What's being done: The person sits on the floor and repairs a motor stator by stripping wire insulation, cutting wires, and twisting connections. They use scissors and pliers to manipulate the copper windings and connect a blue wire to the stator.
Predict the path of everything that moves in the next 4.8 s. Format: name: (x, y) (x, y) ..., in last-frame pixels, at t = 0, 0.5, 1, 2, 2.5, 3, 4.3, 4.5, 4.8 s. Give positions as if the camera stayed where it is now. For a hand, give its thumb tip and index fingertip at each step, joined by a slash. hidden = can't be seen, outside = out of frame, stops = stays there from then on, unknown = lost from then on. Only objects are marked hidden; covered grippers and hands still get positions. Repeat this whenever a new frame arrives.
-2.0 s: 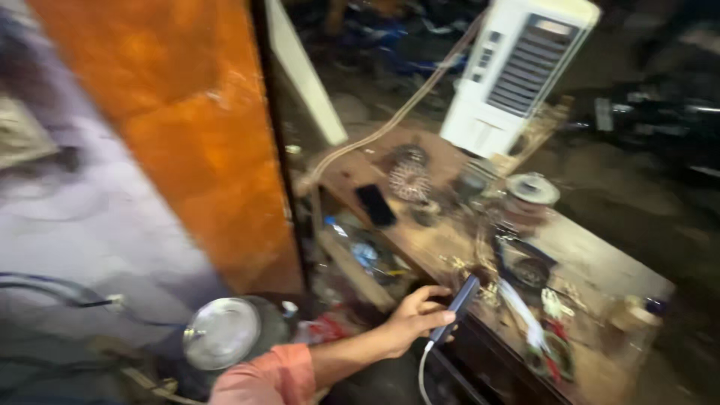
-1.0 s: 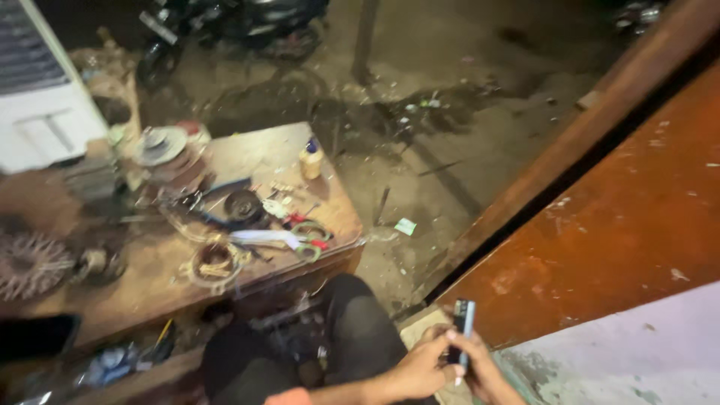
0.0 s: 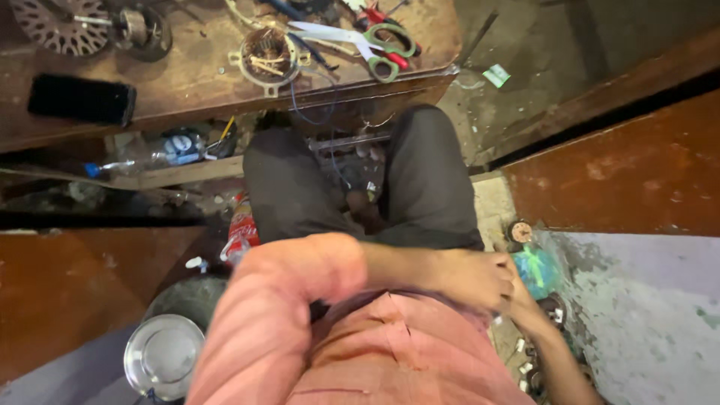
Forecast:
blue power bank with white cable: (497, 285) (477, 275) hidden hidden hidden hidden hidden hidden hidden
motor stator with copper windings: (268, 55) (268, 55) (268, 55) (268, 55) (268, 55) (263, 46) (258, 36) stops
left hand: (489, 313)/(495, 302) (266, 238)/(266, 232) (291, 191)/(292, 189) (236, 183)/(226, 195) (283, 139)/(282, 145) (300, 122)/(289, 131) (298, 103)/(298, 107) (285, 94)/(281, 90) (291, 87)/(283, 85)
right hand: (483, 304)/(487, 255) (487, 297)/(474, 242) (453, 242)/(454, 223) (325, 108)/(329, 96) (322, 118)/(328, 113) (295, 90)/(290, 79) (293, 82)/(285, 69) (298, 77)/(290, 63) (303, 80)/(295, 65)

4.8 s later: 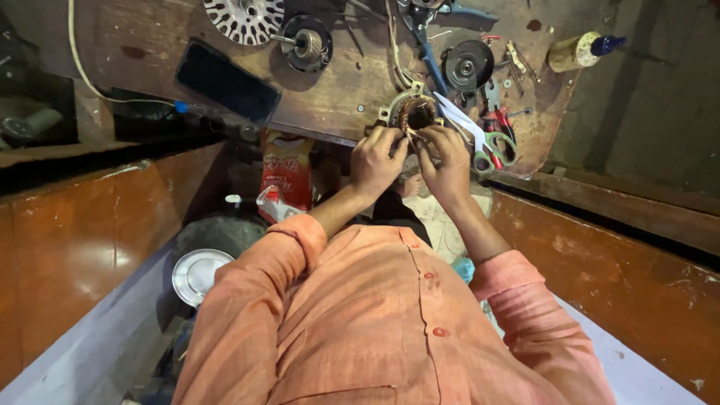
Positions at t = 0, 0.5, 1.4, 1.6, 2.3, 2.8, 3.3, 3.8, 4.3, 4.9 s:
left hand: (406, 141)/(400, 135) (400, 158)/(394, 153) (398, 139)/(392, 136) (396, 139)/(390, 134) (394, 139)/(391, 128) (399, 140)/(395, 127) (399, 140)/(398, 126) (400, 144)/(395, 135) (399, 159)/(391, 158) (406, 146)/(400, 145)
right hand: (421, 146)/(421, 132) (422, 148)/(426, 133) (424, 139)/(424, 126) (427, 136)/(417, 120) (420, 136)/(410, 121) (426, 139)/(416, 125) (424, 133)/(410, 125) (428, 138)/(427, 122) (480, 145)/(495, 119) (480, 180)/(501, 138)

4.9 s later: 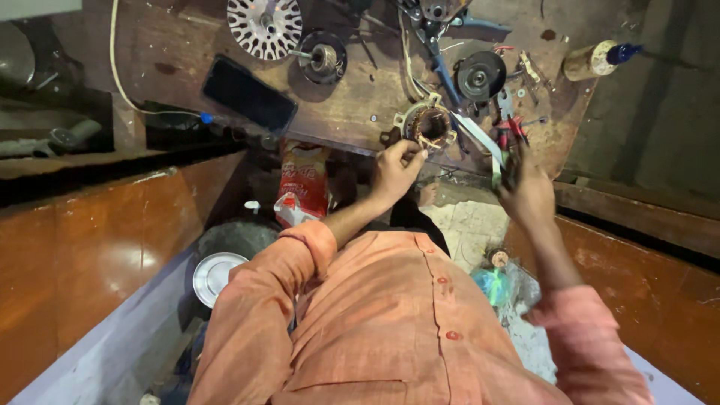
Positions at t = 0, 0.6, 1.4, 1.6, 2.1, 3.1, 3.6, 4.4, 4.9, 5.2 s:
green-handled scissors: (493, 152) (454, 202) (454, 198) (456, 197) (455, 190) (462, 193) (462, 198) (522, 122) (494, 126) (494, 126)
left hand: (423, 151)/(418, 151) (434, 152)/(439, 156) (430, 158)/(430, 164) (430, 158)/(430, 164) (426, 152)/(422, 149) (427, 153)/(419, 154) (423, 143)/(419, 145) (414, 148)/(412, 152) (411, 126)/(409, 132) (407, 124)/(400, 124)
right hand: (498, 185)/(520, 144) (476, 232)/(448, 209) (481, 220)/(452, 206) (487, 214)/(455, 206) (476, 209)/(455, 198) (483, 218)/(461, 198) (485, 226)/(463, 202) (496, 163)/(518, 142) (426, 148)/(437, 132) (416, 140)/(421, 133)

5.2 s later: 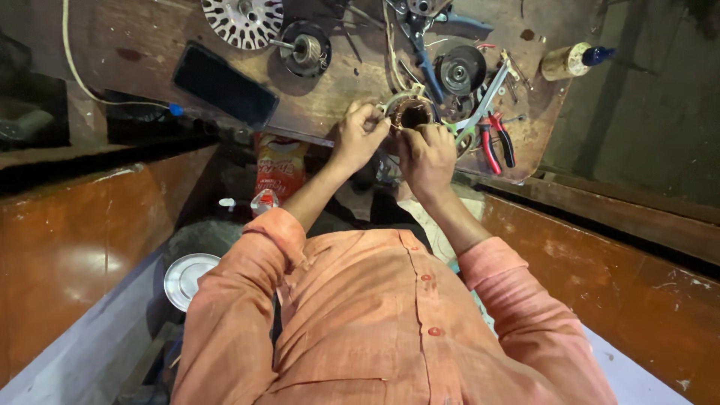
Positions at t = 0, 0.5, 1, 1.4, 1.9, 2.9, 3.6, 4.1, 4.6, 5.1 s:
left hand: (389, 120)/(381, 119) (391, 152)/(384, 145) (410, 128)/(420, 120) (400, 126)/(410, 118) (409, 124)/(412, 111) (403, 125)/(401, 115) (406, 124)/(400, 113) (403, 123)/(400, 115) (395, 151)/(400, 130) (384, 149)/(397, 135)
right hand: (399, 136)/(404, 129) (403, 164)/(409, 160) (390, 159)/(414, 134) (414, 155)/(420, 132) (406, 150)/(411, 146) (406, 149)/(412, 149) (405, 145)/(414, 151) (461, 158)/(469, 151) (405, 151)/(410, 148) (401, 149)/(411, 150)

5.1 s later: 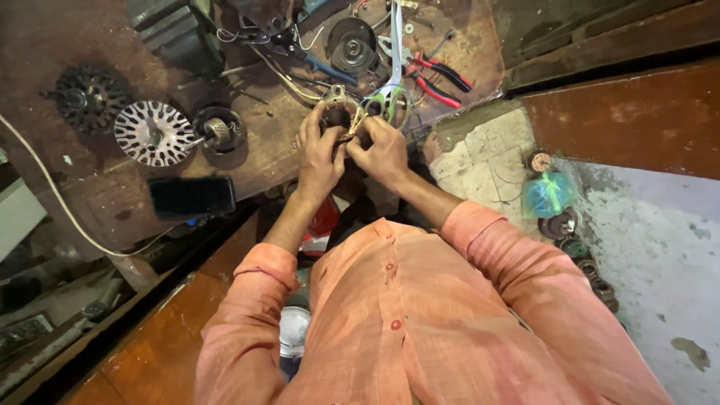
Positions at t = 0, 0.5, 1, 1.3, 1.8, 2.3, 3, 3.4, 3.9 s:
green-handled scissors: (395, 79) (395, 79) (395, 79) (395, 79) (395, 79) (394, 70) (378, 78) stops
left hand: (344, 146)/(343, 128) (350, 146)/(349, 127) (343, 150)/(349, 125) (342, 150)/(349, 126) (342, 152)/(348, 127) (352, 148)/(342, 125) (336, 150)/(335, 130) (341, 153)/(316, 128) (344, 144)/(311, 119)
right hand: (353, 138)/(362, 133) (357, 141)/(361, 135) (355, 142)/(358, 135) (354, 143)/(357, 138) (354, 142)/(356, 136) (378, 121)/(377, 89) (356, 151)/(354, 140) (359, 140)/(357, 129) (353, 141)/(347, 129)

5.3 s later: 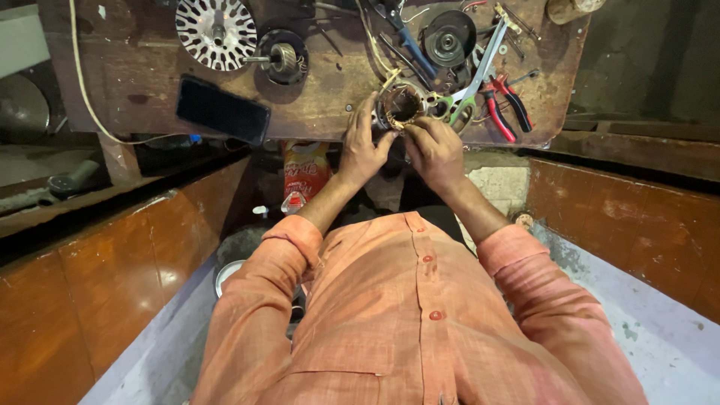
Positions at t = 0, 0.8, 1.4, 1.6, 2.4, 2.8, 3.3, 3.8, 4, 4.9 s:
motor stator with copper windings: (399, 106) (400, 105) (398, 107) (398, 102) (391, 100) (366, 127) (351, 147) (374, 130) (352, 112) (325, 111)
green-handled scissors: (472, 89) (472, 89) (472, 89) (472, 89) (472, 89) (472, 89) (480, 87) (475, 99) (484, 132) (417, 280)
left hand: (393, 133)/(372, 93) (393, 134)/(373, 94) (396, 124)/(374, 82) (394, 123)/(375, 75) (344, 105)/(342, 100) (324, 115)/(370, 109) (306, 124)/(363, 123) (335, 135)/(376, 104) (328, 137)/(343, 97) (216, 133)/(357, 24)
right hand: (407, 138)/(408, 126) (405, 137)/(407, 126) (402, 136)/(397, 120) (408, 126)/(401, 113) (387, 127)/(393, 102) (370, 154)/(372, 130) (458, 110)/(476, 90) (464, 104)/(468, 99) (473, 184)/(468, 138) (466, 332)/(388, 256)

